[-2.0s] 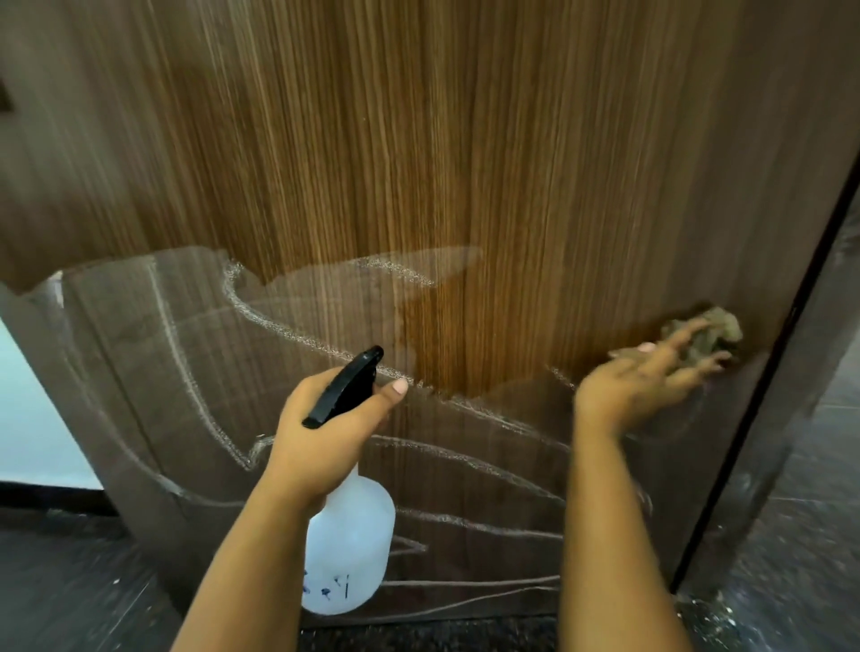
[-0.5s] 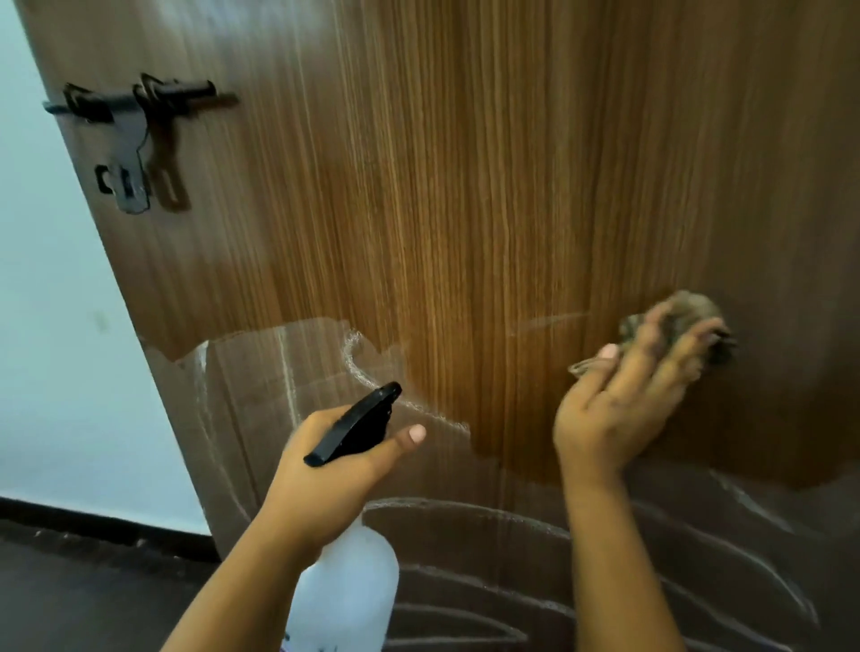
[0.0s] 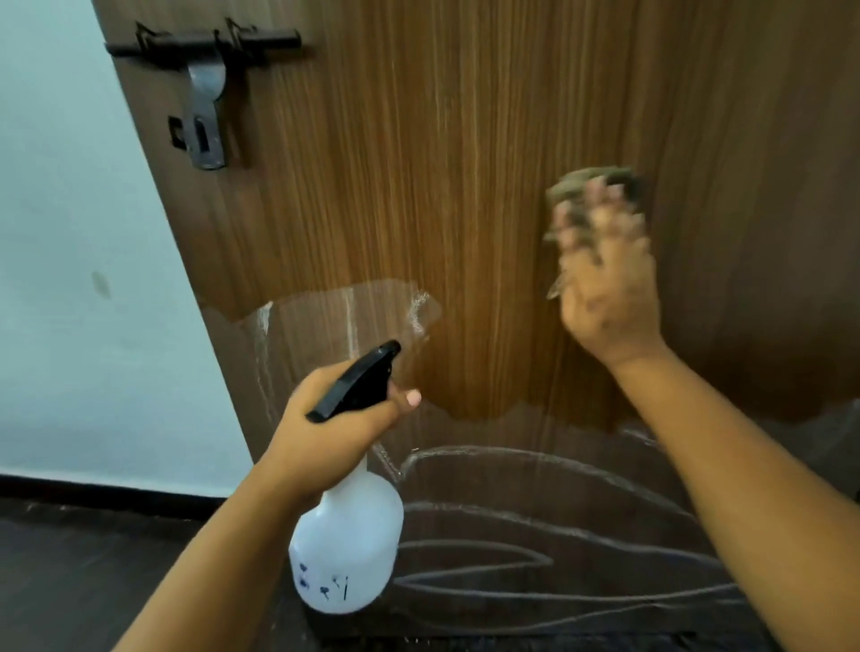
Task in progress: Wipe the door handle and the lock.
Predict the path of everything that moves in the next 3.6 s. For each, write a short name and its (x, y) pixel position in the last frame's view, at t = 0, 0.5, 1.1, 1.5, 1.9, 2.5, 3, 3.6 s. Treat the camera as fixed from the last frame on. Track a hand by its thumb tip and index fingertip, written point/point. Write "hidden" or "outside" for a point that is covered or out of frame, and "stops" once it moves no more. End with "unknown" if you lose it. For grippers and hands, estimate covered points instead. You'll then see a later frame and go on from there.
white spray bottle with black trigger: (348, 511) (225, 505) (140, 513) (154, 512) (170, 524) (224, 515) (272, 537) (481, 539)
checked beige cleaning cloth: (591, 204) (497, 225) (290, 191) (167, 198) (274, 389) (390, 354) (521, 368) (628, 382)
left hand: (415, 394)/(396, 411) (282, 375)/(279, 386) (209, 382)/(193, 410) (206, 373)/(196, 400) (205, 370)/(232, 384) (263, 397)/(268, 408) (327, 423)/(324, 438) (523, 433)/(502, 455)
right hand: (571, 255)/(568, 201) (449, 248)/(499, 203) (311, 250)/(271, 207) (209, 238)/(171, 212) (248, 446)/(237, 409) (360, 390)/(376, 353) (513, 404)/(526, 362) (616, 420)/(617, 378)

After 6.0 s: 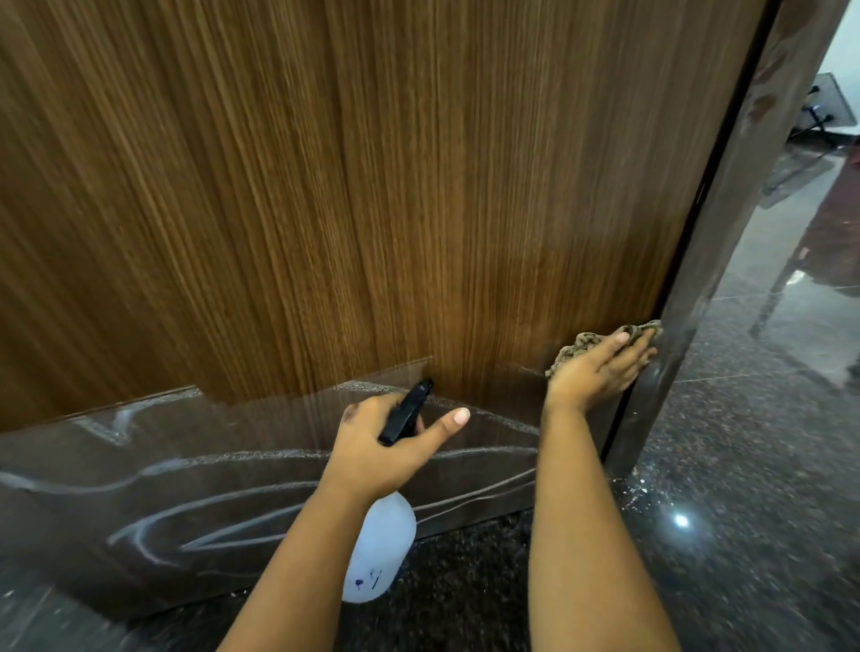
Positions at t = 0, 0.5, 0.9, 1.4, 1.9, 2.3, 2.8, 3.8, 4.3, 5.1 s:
white spray bottle with black trigger: (382, 522) (366, 492) (360, 500) (353, 507) (306, 564) (278, 591) (263, 592) outside outside outside
checked beige cleaning cloth: hidden hidden hidden (544, 352) (531, 337) (508, 340) (356, 392) (216, 358) (220, 386) (219, 352)
left hand: (460, 410)/(411, 443) (447, 370)/(399, 405) unknown

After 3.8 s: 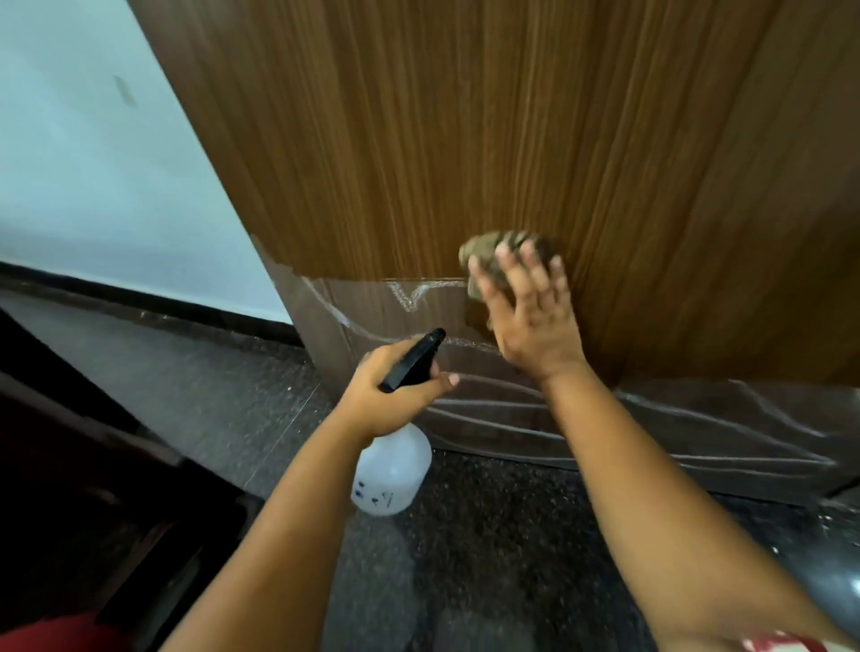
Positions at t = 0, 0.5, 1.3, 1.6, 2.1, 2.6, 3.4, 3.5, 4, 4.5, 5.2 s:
white spray bottle with black trigger: (392, 450) (344, 460) (327, 463) (307, 468) (298, 429) (255, 433) (252, 429) (257, 430) (353, 478) (409, 463) (556, 448)
checked beige cleaning cloth: (504, 258) (494, 283) (516, 253) (444, 349) (405, 344) (300, 169) (273, 220) (298, 288) (581, 354) (464, 348) (630, 354)
left hand: (454, 372)/(432, 382) (394, 361)/(378, 380) (366, 360)/(350, 385) (346, 363)/(341, 385) (318, 331)/(301, 360) (299, 346)/(278, 373) (260, 341)/(268, 372) (262, 340)/(278, 370) (377, 404)/(371, 436) (440, 380)/(427, 411) (623, 370)/(589, 392)
right hand: (499, 294)/(482, 253) (495, 323)/(473, 278) (512, 296)/(501, 236) (428, 385)/(391, 359) (390, 368)/(361, 354) (316, 201)/(273, 160) (282, 267)/(251, 223) (287, 329)/(273, 293) (563, 371)/(580, 341) (464, 376)/(440, 348) (584, 369)/(628, 341)

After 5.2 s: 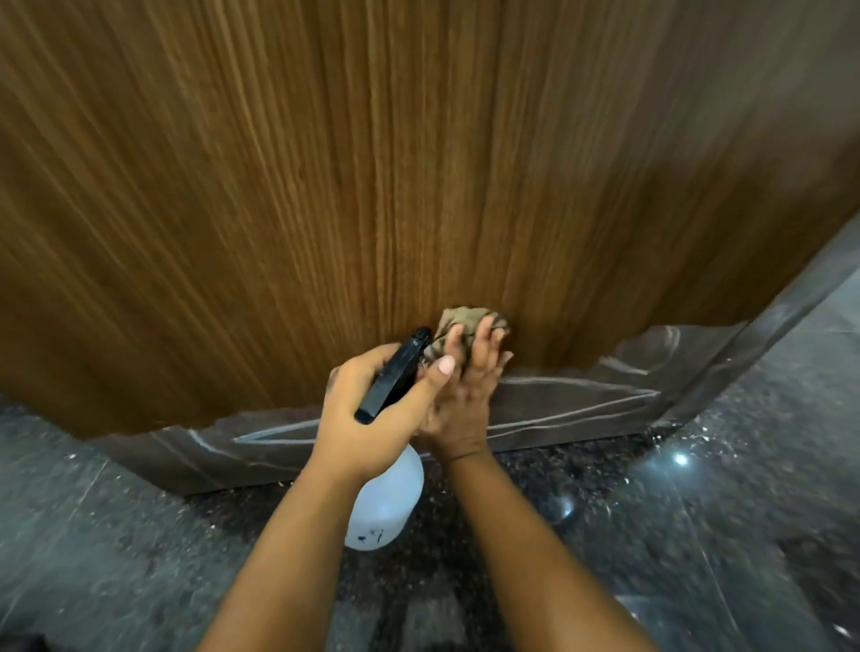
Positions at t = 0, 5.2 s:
white spray bottle with black trigger: (386, 480) (325, 580)
left hand: (449, 359)/(420, 392) (404, 462)/(367, 487)

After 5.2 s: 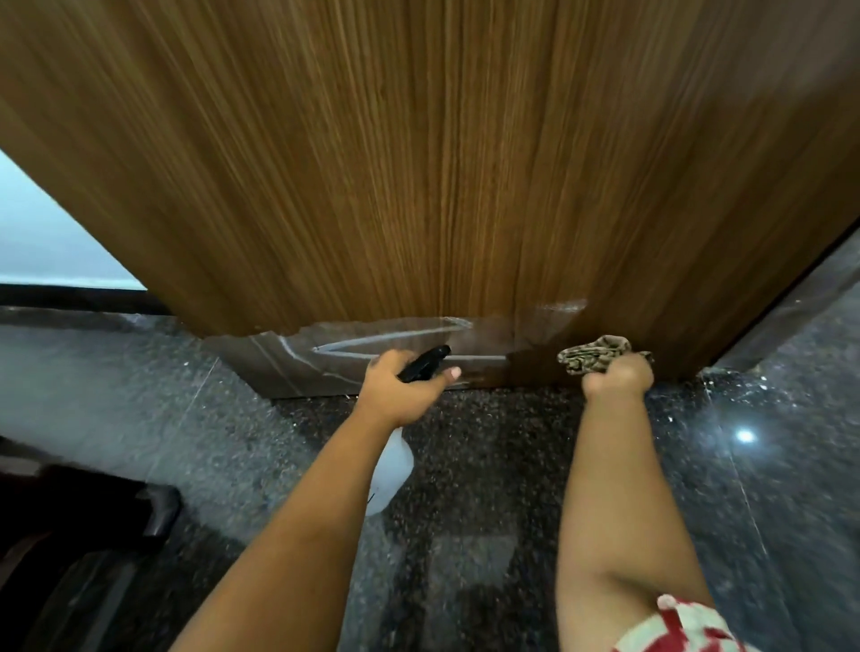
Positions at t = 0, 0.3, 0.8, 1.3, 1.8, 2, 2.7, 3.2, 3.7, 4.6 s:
white spray bottle with black trigger: (391, 453) (383, 451) (387, 442) (387, 454) (348, 457) (334, 471) (342, 497) (338, 494) (318, 496) (276, 494)
checked beige cleaning cloth: hidden (478, 352) (455, 357) (433, 362) (412, 367) (502, 371) (510, 364) (453, 375) (372, 279) (285, 274)
left hand: (458, 370)/(426, 386) (434, 359)/(406, 377) (433, 355)/(415, 369) (432, 368)/(413, 384) (397, 368)/(376, 386) (381, 384)/(360, 405) (388, 391)/(367, 422) (376, 396)/(359, 421) (357, 398)/(331, 428) (299, 405)/(285, 428)

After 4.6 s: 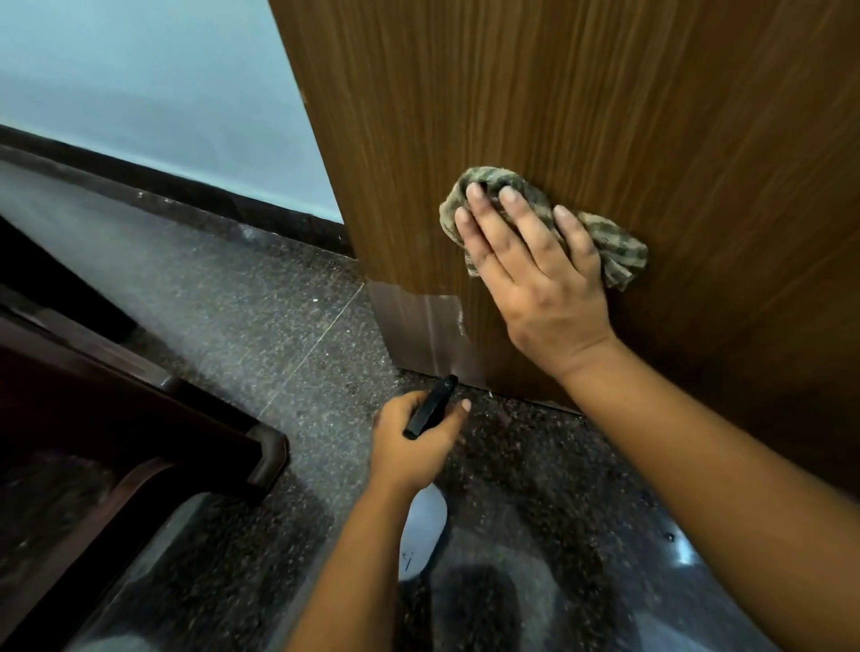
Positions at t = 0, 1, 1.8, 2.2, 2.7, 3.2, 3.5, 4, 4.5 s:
white spray bottle with black trigger: (423, 511) (346, 484) (378, 507) (387, 509) (440, 501) (550, 511) (596, 531) (693, 517) (676, 524)
checked beige cleaning cloth: (537, 227) (425, 218) (594, 401) (417, 351) (654, 418) (581, 400) (825, 461) outside (743, 439)
left hand: (466, 401)/(450, 429) (371, 382)/(352, 421) (410, 389)/(394, 423) (415, 395)/(409, 412) (486, 404)/(466, 434) (620, 411)/(608, 424) (674, 449)/(635, 467) (808, 438)/(748, 454) (768, 448)/(735, 466)
right hand: (486, 266)/(457, 220) (394, 252)/(363, 200) (574, 439)/(552, 411) (388, 387)/(374, 376) (662, 464)/(658, 450) (545, 459)/(525, 432) (826, 525)/(838, 525) outside (739, 434)/(748, 437)

